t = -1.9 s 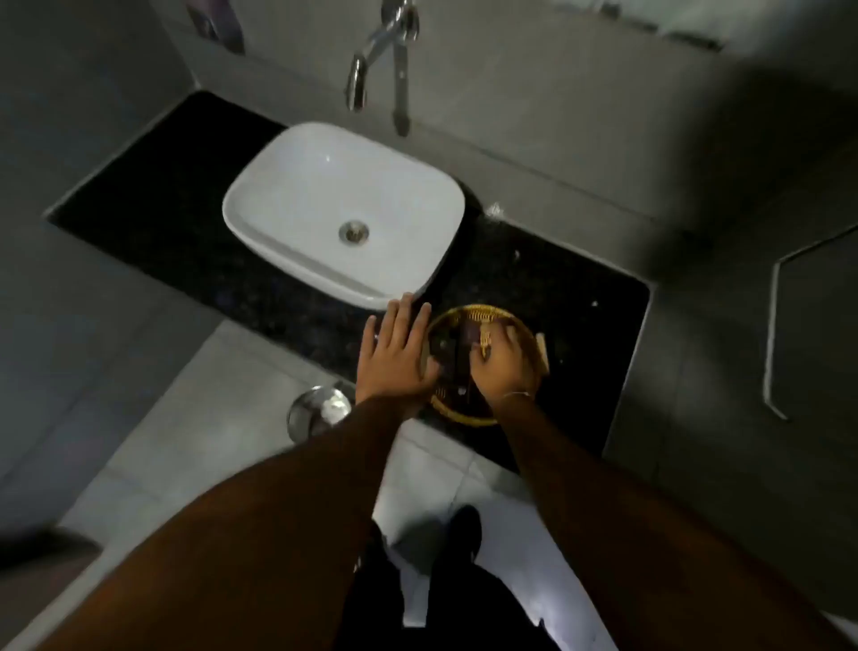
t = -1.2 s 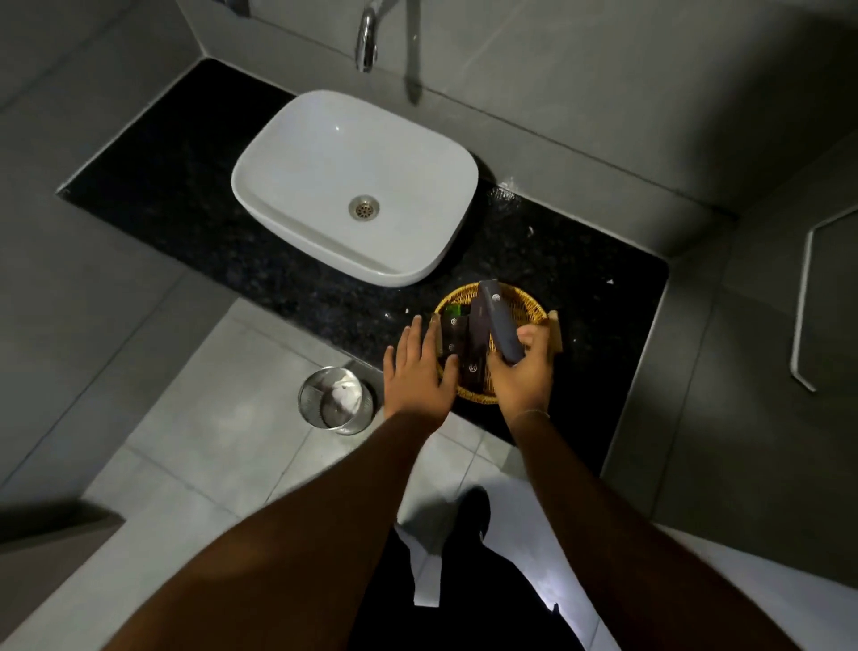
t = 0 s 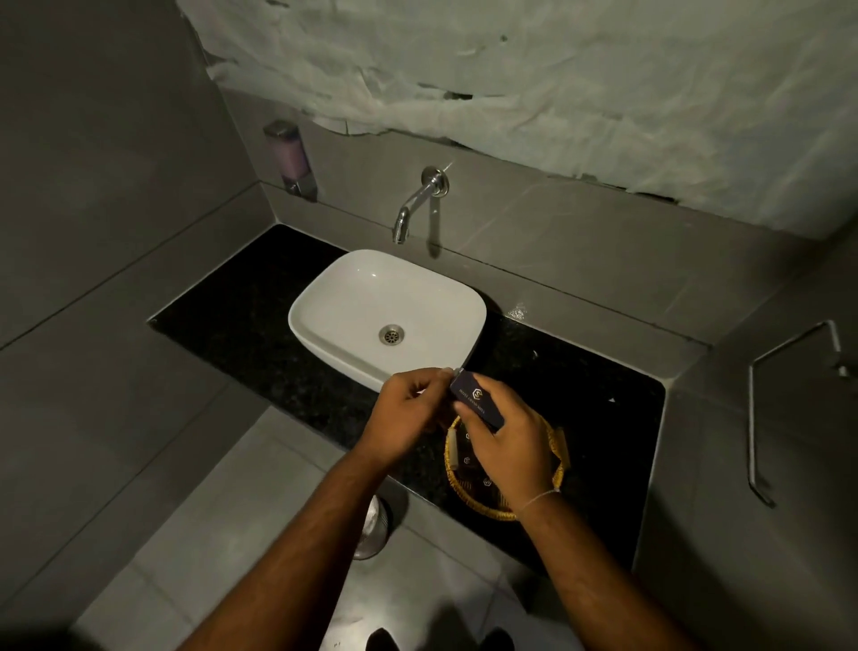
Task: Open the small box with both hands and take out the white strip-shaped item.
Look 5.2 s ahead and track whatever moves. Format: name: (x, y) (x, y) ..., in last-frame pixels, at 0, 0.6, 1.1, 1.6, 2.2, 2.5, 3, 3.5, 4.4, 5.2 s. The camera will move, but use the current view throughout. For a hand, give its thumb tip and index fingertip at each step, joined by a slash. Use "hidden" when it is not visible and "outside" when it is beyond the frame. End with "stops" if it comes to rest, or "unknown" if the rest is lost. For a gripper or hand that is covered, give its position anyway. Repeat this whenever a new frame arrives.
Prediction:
long dark cardboard box: (484, 407) (481, 409) (480, 415) (484, 410) (498, 406) (481, 430) (483, 421) (477, 427) (471, 421) (494, 390)
left hand: (443, 367)/(462, 388) (439, 383)/(451, 392) (433, 394)/(445, 383) (436, 386)/(450, 381) (459, 440)/(462, 439) (449, 409)/(458, 421) (436, 394)/(451, 402) (439, 400)/(444, 401) (429, 411)/(427, 398) (443, 396)/(444, 393)
right hand: (457, 409)/(472, 376) (453, 415)/(463, 382) (449, 428)/(461, 398) (452, 418)/(467, 394) (517, 375)/(544, 370) (478, 398)/(473, 404) (449, 427)/(460, 423) (448, 426)/(460, 419) (457, 427)/(462, 409) (464, 410)/(460, 396)

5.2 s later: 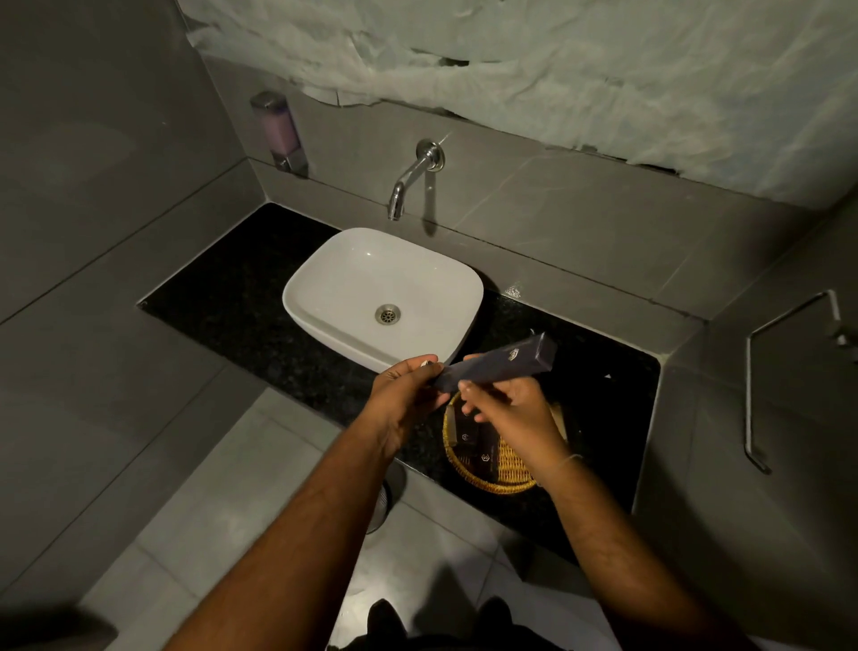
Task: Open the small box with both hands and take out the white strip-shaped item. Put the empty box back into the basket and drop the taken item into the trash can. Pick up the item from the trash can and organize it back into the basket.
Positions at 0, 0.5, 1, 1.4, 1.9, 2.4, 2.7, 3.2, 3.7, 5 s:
long dark cardboard box: (493, 365) (503, 348) (500, 321) (468, 372) (351, 493) (285, 484) hidden hidden hidden hidden
white toothbrush: hidden hidden hidden (372, 454) (327, 579) (313, 548) (343, 486) (489, 417) (539, 428) (519, 428)
mini toothpaste tube: hidden hidden hidden (354, 475) (301, 606) (286, 568) (338, 499) (420, 440) (480, 445) (513, 448)
left hand: (442, 373)/(443, 369) (440, 370)/(461, 374) (441, 372)/(449, 389) (342, 455)/(351, 463) (278, 579)/(298, 595) (264, 535)/(282, 552) (326, 453)/(335, 479) (414, 401)/(425, 422) (473, 424)/(486, 428) (512, 427)/(516, 424)
right hand: (463, 385)/(459, 372) (478, 370)/(478, 357) (474, 341)/(475, 331) (457, 375)/(453, 384) (345, 491)/(348, 504) (340, 475)/(342, 488) (346, 492)/(343, 501) (498, 436)/(490, 433) (544, 449)/(535, 444) (530, 451)/(526, 455)

